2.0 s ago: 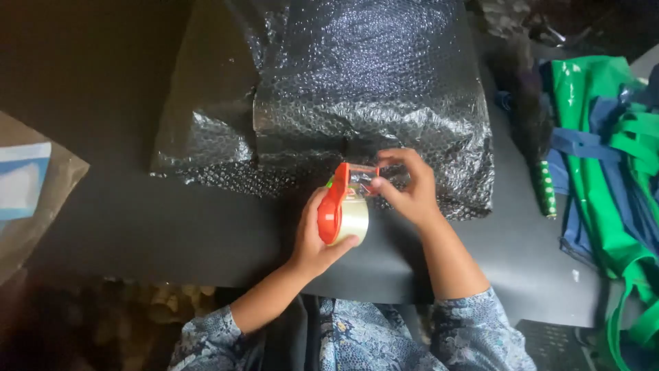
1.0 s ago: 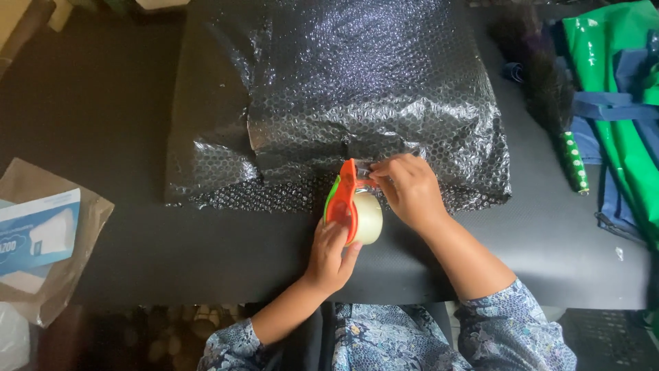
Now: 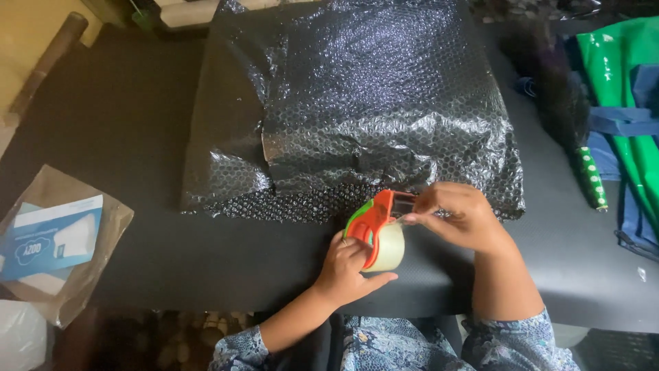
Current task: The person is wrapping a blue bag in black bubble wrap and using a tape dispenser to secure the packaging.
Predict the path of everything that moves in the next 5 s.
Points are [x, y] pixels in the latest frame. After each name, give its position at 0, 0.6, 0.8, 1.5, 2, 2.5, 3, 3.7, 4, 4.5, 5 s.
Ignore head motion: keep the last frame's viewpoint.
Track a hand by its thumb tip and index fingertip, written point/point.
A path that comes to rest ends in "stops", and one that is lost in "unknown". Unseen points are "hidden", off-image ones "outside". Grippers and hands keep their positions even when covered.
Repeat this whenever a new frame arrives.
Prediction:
orange tape dispenser with clear tape roll: [378, 235] [384, 248] [386, 249] [382, 246] [375, 254] [178, 208] [168, 225] [157, 228] stops
strip of clear tape: hidden [427, 193] [423, 197] [416, 208] [408, 211] [440, 190] [456, 121] [316, 31] [303, 24] [284, 34] [258, 28]
left hand: [394, 276]/[375, 257] [389, 291]/[380, 268] [393, 290]/[383, 271] [394, 293]/[375, 274] [392, 303]/[380, 278] [228, 240]/[206, 236] [167, 219]/[146, 200] [264, 103]/[266, 82] [262, 114]/[270, 101] [270, 75]/[253, 92] [266, 91]/[260, 76]
right hand: [407, 217]/[416, 219] [439, 172]/[454, 175] [423, 177]/[439, 180] [399, 204]/[414, 197] [401, 203]/[421, 196] [458, 186]/[464, 185] [442, 156]/[464, 116] [330, 103]/[329, 27] [314, 105]/[315, 27] [313, 107]/[297, 38] [267, 24]/[268, 19]

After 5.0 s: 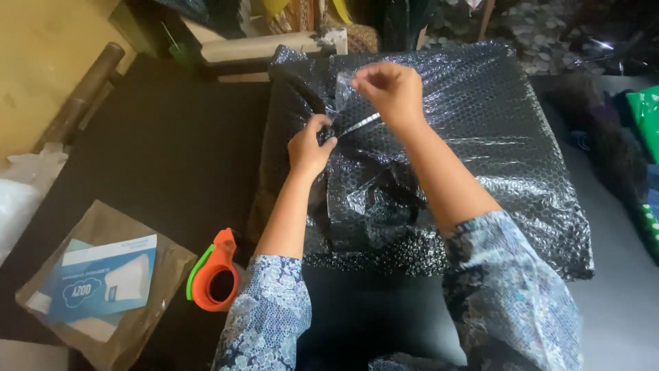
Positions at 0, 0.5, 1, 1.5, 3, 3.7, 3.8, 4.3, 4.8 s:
blue bag in black bubble wrap: [414, 157] [419, 151] [415, 151] [415, 147] [416, 160] [453, 185] [468, 191] [482, 188] [443, 183]
strip of clear tape: [345, 87] [337, 94] [326, 97] hidden [330, 101] [404, 169] [419, 182] [397, 171] [456, 216]
left hand: [334, 139]/[329, 124] [336, 137]/[331, 124] [335, 141]/[332, 130] [330, 140]/[329, 133] [318, 137]/[306, 122] outside/[402, 319] outside/[442, 368] [338, 173]/[315, 160] [398, 344]/[384, 290]
right hand: [354, 84]/[356, 79] [346, 95]/[345, 94] [333, 95]/[335, 89] [301, 116]/[316, 92] [479, 250]/[461, 216] [516, 227]/[539, 187] [530, 266]/[555, 213] [458, 330]/[471, 282] [611, 265]/[603, 226]

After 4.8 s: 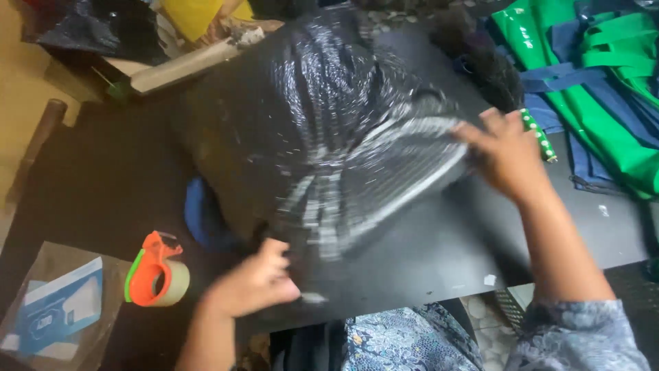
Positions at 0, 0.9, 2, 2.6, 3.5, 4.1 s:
blue bag in black bubble wrap: [314, 134] [348, 138] [310, 121] [311, 119] [306, 121] [306, 121]
strip of clear tape: [324, 159] [372, 123] [326, 74] stops
left hand: [294, 280]/[287, 242] [268, 169]/[267, 154] [249, 228]/[196, 185] [329, 188]/[335, 165] [330, 183]/[331, 182] [336, 200]/[335, 186]
right hand: [480, 166]/[456, 133] [412, 235]/[409, 195] [400, 152]/[415, 98] [396, 144]/[391, 134] [371, 169]/[385, 151] [391, 165]/[385, 156]

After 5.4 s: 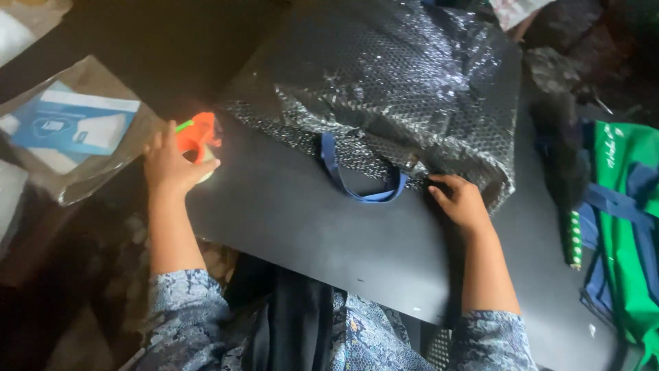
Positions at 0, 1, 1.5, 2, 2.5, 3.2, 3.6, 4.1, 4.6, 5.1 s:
orange tape dispenser with clear tape roll: [197, 144] [413, 185] [428, 198] [429, 201] [427, 196] [425, 196] [428, 193] [430, 204] [431, 211] [427, 215]
strip of clear tape: hidden hidden hidden hidden hidden hidden hidden hidden [501, 195] [487, 196]
left hand: [217, 171]/[170, 123] [410, 220]/[407, 153] [425, 232]/[421, 169] [428, 236]/[422, 172] [421, 230]/[415, 195] [427, 226]/[415, 216] [428, 231]/[415, 213] [431, 244]/[413, 218] [424, 239]/[405, 225] [420, 241]/[410, 226]
right hand: [430, 189]/[430, 179] [457, 171]/[448, 174] [474, 183]/[477, 171] [448, 188]/[466, 171] [458, 176]/[463, 182] [460, 174]/[464, 182] [455, 180]/[470, 183] [469, 190]/[479, 196] [522, 192]/[529, 205] [489, 182]/[496, 196]

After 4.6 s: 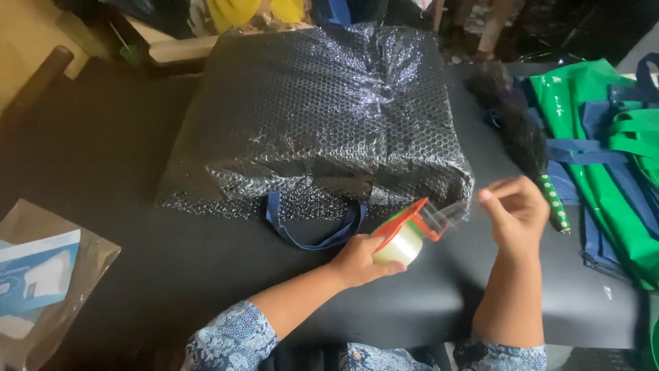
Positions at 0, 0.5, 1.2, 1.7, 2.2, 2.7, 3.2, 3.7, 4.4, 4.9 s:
orange tape dispenser with clear tape roll: [402, 237] [399, 242] [400, 236] [401, 248] [397, 234] [395, 237] [403, 237] [394, 227] stops
strip of clear tape: [453, 213] [441, 211] [426, 213] [438, 223] [604, 299] [648, 352] [625, 362] [627, 342] stops
left hand: [405, 269]/[383, 258] [402, 272]/[389, 255] [403, 267]/[385, 253] [403, 287]/[380, 267] [396, 269]/[389, 251] [391, 267]/[386, 248] [403, 271]/[390, 251] [397, 265]/[384, 241] [405, 266]/[387, 252] [400, 261]/[383, 250]
right hand: [480, 189]/[492, 199] [447, 183]/[460, 194] [413, 200]/[422, 204] [437, 218]/[441, 216] [625, 307]/[620, 334] outside [629, 341]/outside [470, 220]/[507, 200] [421, 207]/[427, 213] [416, 220]/[432, 224]

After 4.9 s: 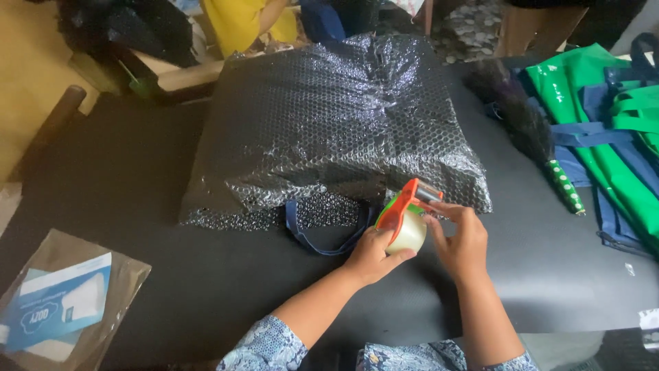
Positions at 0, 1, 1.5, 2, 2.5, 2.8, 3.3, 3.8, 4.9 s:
orange tape dispenser with clear tape roll: [404, 222] [424, 257] [424, 258] [428, 258] [426, 261] [425, 257] [427, 255] [424, 252] [418, 241]
strip of clear tape: hidden [488, 241] [474, 236] [468, 237] [467, 245] [524, 258] [588, 283] [657, 337] [627, 325]
left hand: [415, 255]/[397, 246] [418, 284]/[403, 273] [416, 285]/[396, 272] [422, 282]/[396, 272] [421, 283]/[394, 273] [417, 273]/[387, 266] [418, 273]/[401, 269] [414, 273]/[397, 267] [411, 270]/[398, 256]
right hand: [427, 213]/[443, 215] [502, 234]/[516, 248] [479, 224]/[492, 231] [467, 229]/[477, 235] [467, 239]/[477, 247] [535, 247]/[545, 264] [603, 283]/[618, 299] [653, 334]/[657, 356] [486, 247]/[514, 236]

